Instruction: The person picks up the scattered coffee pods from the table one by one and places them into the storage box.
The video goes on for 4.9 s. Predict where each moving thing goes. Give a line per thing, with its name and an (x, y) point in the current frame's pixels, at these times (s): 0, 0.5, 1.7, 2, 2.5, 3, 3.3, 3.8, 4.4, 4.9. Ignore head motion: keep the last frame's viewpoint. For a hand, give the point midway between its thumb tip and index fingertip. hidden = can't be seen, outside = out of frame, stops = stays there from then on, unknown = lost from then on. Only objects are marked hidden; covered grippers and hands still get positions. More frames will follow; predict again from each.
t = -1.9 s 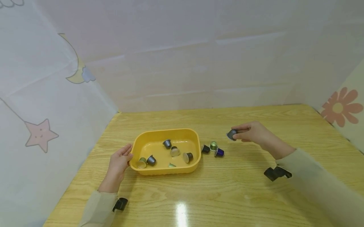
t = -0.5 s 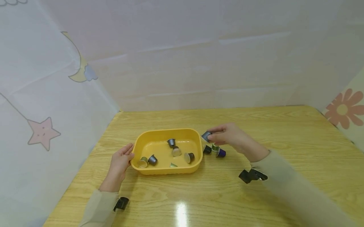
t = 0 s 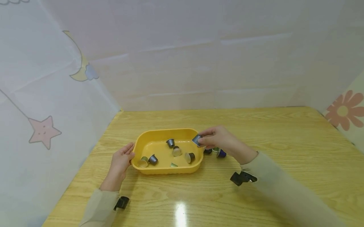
blue-gray coffee pod: (197, 140) (190, 145) (179, 158) stops
right hand: (202, 138) (194, 144) (187, 149) (194, 144) (212, 139) (222, 137) (221, 140) (218, 142) (216, 144) (218, 141)

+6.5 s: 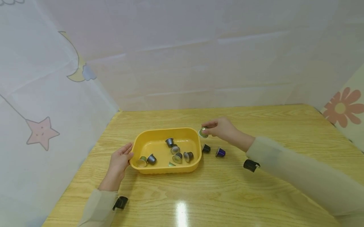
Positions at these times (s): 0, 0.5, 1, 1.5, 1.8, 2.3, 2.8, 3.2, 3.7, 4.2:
light green coffee pod: (204, 132) (191, 134) (183, 136) (174, 141) (172, 144) (168, 149) (165, 162) stops
right hand: (205, 130) (193, 131) (184, 133) (177, 137) (174, 141) (171, 145) (179, 141) (194, 137) (209, 132) (217, 136)

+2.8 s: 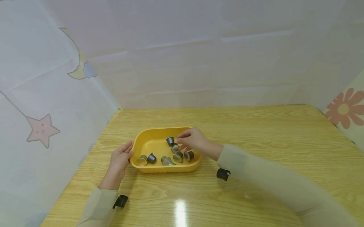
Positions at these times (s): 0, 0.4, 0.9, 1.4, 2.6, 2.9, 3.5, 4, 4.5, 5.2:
purple coffee pod: (222, 153) (222, 153) (222, 153) (222, 153) (222, 153) (221, 152) (220, 149) (219, 141) (212, 136) (202, 131)
right hand: (180, 140) (196, 136) (211, 131) (218, 136) (221, 150) (221, 153) (221, 149) (219, 142) (213, 136) (204, 132)

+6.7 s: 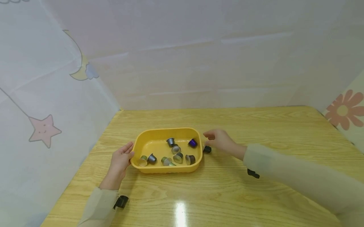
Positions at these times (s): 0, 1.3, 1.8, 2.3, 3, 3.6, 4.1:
black coffee pod: (208, 149) (209, 144) (214, 135) (208, 132) (192, 132) (182, 133) (174, 136)
right hand: (208, 139) (210, 145) (214, 136) (209, 133) (193, 133) (183, 134) (175, 137)

